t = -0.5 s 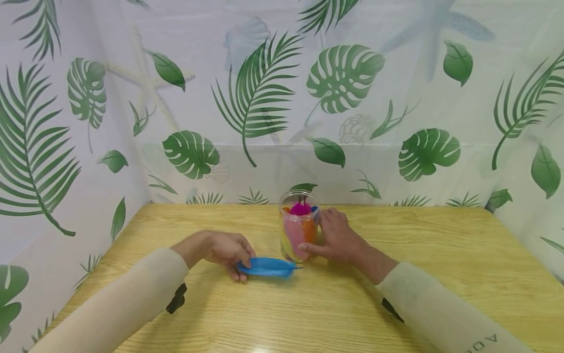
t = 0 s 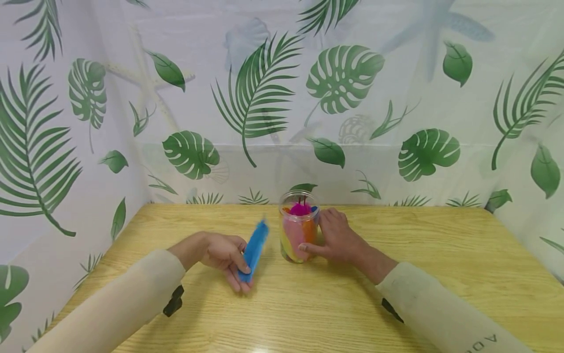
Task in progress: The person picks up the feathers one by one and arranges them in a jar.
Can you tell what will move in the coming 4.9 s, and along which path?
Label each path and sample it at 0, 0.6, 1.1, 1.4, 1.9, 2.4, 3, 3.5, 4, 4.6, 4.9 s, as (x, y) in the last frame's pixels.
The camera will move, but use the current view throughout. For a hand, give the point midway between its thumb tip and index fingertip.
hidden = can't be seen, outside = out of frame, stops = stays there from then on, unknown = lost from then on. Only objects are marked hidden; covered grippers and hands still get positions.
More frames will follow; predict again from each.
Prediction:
blue feather: (254, 250) (250, 223) (243, 214) (242, 213) (240, 208) (247, 194) (258, 168) (290, 206) (286, 183) (289, 192) (291, 189)
left hand: (263, 267) (270, 239) (267, 217) (267, 213) (263, 206) (265, 195) (282, 173) (308, 168) (299, 146) (308, 167) (312, 165)

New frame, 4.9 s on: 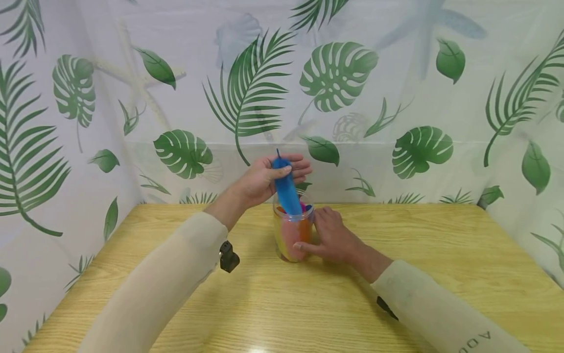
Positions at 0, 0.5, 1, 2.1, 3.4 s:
blue feather: (285, 188) (284, 197) (282, 194) (288, 199) (286, 225)
left hand: (306, 163) (310, 177) (306, 171) (314, 174) (296, 183)

